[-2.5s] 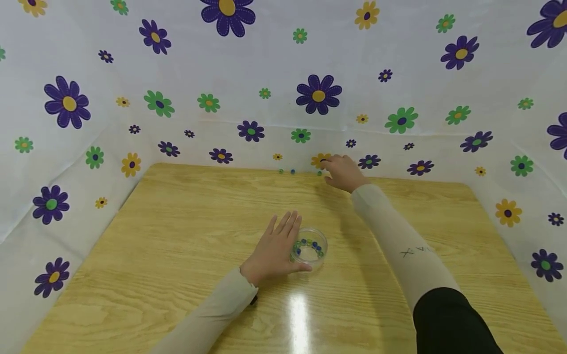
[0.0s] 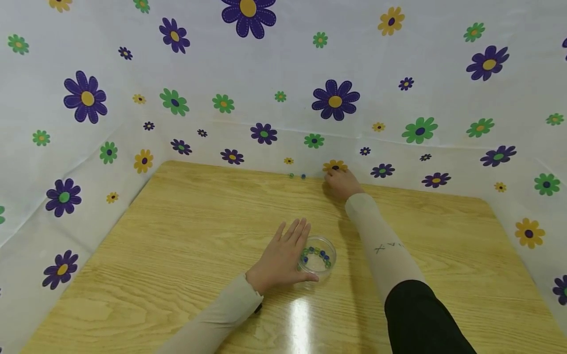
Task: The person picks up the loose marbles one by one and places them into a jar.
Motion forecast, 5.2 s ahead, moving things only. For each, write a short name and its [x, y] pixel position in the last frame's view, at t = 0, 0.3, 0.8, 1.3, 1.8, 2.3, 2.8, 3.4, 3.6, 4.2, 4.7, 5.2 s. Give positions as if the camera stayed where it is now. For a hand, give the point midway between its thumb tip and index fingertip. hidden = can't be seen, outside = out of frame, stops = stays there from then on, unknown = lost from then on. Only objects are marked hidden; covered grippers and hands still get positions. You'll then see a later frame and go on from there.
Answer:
right hand: [317, 182] [317, 182] [318, 183] [315, 185] [314, 189] [317, 196] [320, 213] [317, 241] [317, 246] [314, 253] [313, 253] [318, 240]

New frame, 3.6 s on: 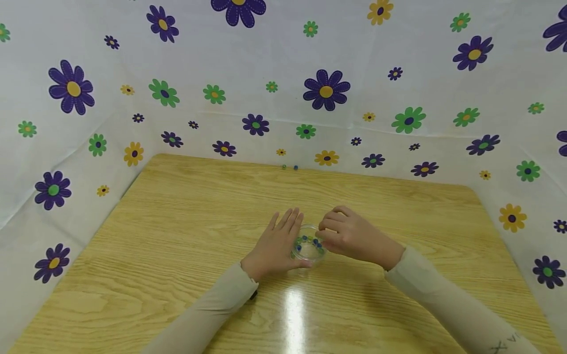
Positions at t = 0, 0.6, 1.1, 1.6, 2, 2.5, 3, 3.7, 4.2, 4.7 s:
right hand: [309, 235] [306, 242] [306, 242] [310, 229] [309, 207] [302, 186] [293, 174] [290, 169] [288, 171] [285, 170]

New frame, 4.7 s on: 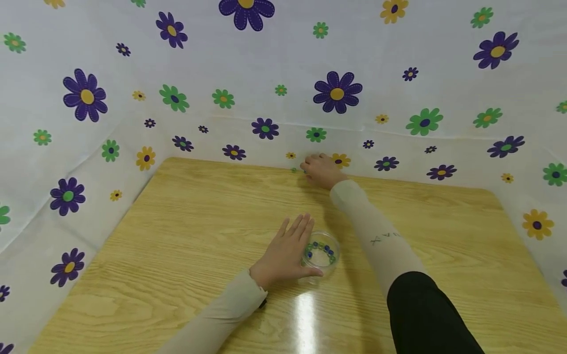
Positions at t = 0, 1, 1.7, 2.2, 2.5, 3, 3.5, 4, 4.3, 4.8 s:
right hand: [295, 173] [293, 174] [294, 173] [298, 175] [299, 176] [301, 177] [303, 175] [307, 180] [311, 183] [319, 202]

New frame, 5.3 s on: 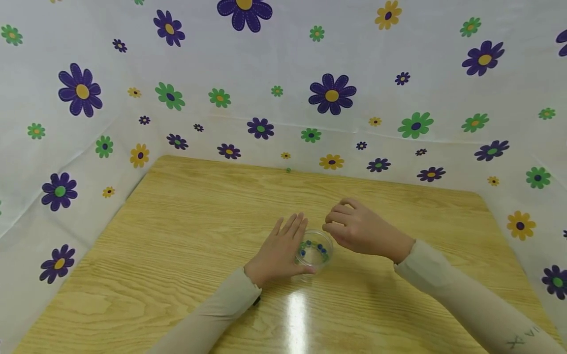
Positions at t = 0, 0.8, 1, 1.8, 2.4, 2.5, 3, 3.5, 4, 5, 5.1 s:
right hand: [316, 227] [310, 250] [309, 250] [311, 223] [299, 189] [297, 186] [287, 177] [280, 173] stops

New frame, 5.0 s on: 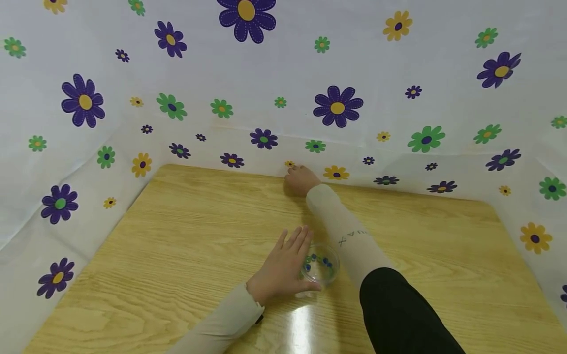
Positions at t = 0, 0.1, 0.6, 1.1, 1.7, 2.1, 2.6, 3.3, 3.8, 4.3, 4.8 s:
right hand: [282, 181] [283, 181] [283, 182] [284, 183] [290, 186] [288, 189] [292, 196] [310, 210] [315, 241] [314, 259] [317, 254]

